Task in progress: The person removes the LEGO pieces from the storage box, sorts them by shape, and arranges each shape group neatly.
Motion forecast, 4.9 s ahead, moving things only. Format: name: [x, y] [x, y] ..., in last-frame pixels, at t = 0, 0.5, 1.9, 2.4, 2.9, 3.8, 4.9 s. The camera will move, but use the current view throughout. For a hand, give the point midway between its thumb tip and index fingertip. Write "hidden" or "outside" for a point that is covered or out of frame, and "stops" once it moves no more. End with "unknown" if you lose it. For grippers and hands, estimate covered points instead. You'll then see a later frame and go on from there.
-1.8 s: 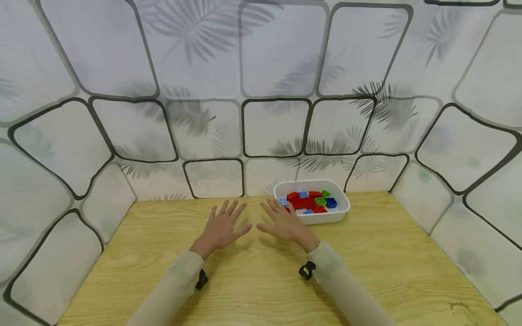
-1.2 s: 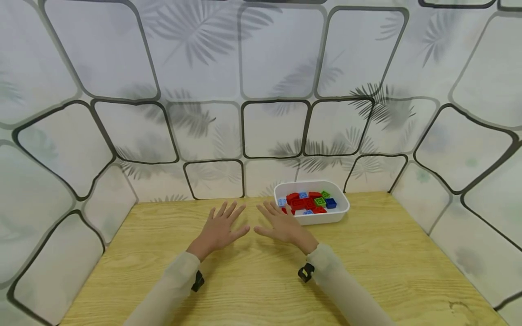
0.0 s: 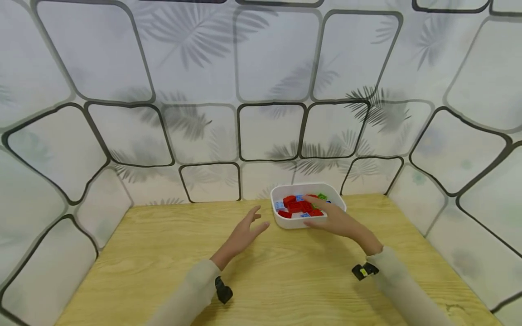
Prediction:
white plastic storage box: [308, 206] [308, 206] [300, 208] [286, 212] [273, 214] stops
light blue square LEGO brick: [280, 206] [280, 206] [272, 207] [258, 210] [246, 213] stops
dark blue square LEGO brick: [328, 205] [328, 205] [320, 208] [307, 211] [295, 214] stops
green square LEGO brick: [317, 205] [317, 205] [310, 207] [296, 210] [284, 213] stops
left hand: [265, 212] [270, 207] [265, 208] [249, 211] [235, 214] [231, 214] [244, 211]
right hand: [302, 210] [338, 187] [334, 198] [319, 202] [306, 206] stops

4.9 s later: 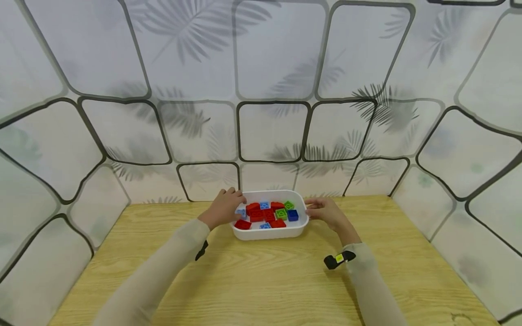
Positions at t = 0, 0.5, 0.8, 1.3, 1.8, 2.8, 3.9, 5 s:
light blue square LEGO brick: [241, 213] [241, 213] [241, 212] [242, 213] [242, 213] [242, 209] [211, 205] [212, 214]
left hand: [244, 211] [244, 214] [244, 214] [243, 215] [242, 216] [244, 211] [214, 204] [214, 215]

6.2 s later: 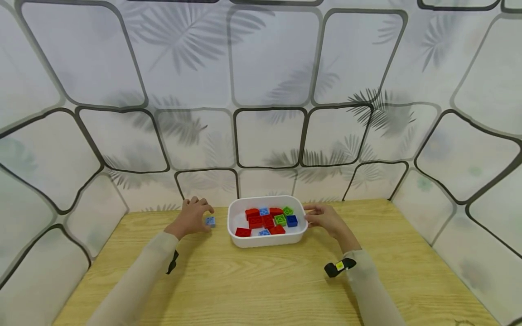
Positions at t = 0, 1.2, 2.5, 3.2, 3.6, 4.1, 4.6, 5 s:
dark blue square LEGO brick: [292, 221] [292, 221] [292, 221] [292, 221] [293, 221] [293, 222] [290, 218] [281, 211]
left hand: [213, 220] [246, 207] [298, 218] [297, 221] [297, 223] [295, 224] [293, 220] [284, 211]

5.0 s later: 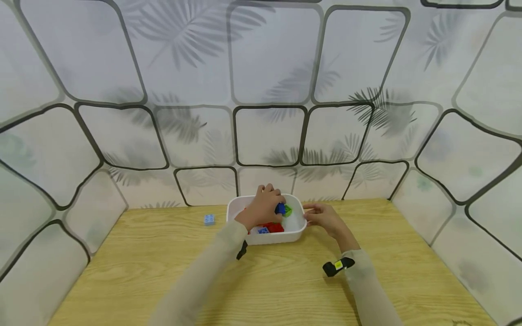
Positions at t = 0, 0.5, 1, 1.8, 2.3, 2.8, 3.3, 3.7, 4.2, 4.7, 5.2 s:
dark blue square LEGO brick: [281, 209] [252, 197] [208, 205] [192, 220] [191, 220] [193, 221] [197, 221] stops
left hand: [283, 209] [254, 198] [211, 205] [193, 218] [191, 218] [192, 221] [196, 222] [197, 221] [196, 220] [201, 209] [236, 200]

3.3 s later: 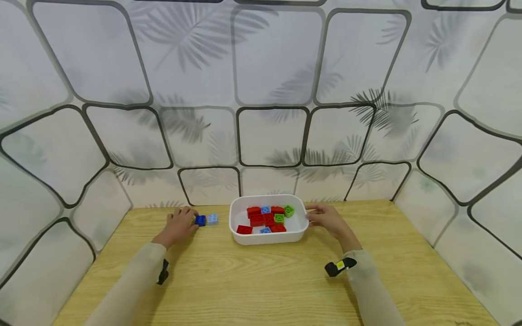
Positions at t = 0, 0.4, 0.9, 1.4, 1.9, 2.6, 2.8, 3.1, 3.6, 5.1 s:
left hand: [199, 221] [200, 220] [200, 219] [204, 208] [239, 200] [281, 211] [282, 214] [282, 216] [283, 219] [280, 213]

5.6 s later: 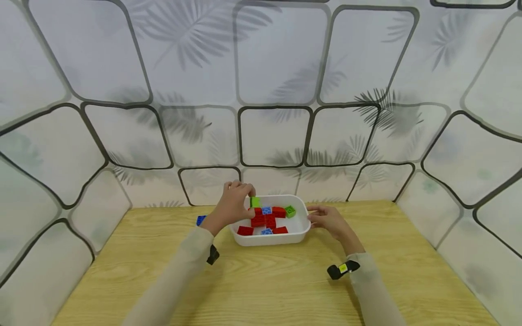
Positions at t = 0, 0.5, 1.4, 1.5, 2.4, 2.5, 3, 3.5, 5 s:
green square LEGO brick: [255, 202] [219, 201] [186, 224] [186, 224] [183, 228] [184, 227] [190, 222] stops
left hand: [252, 203] [218, 202] [183, 223] [183, 225] [179, 230] [180, 229] [186, 225] [187, 224] [236, 190]

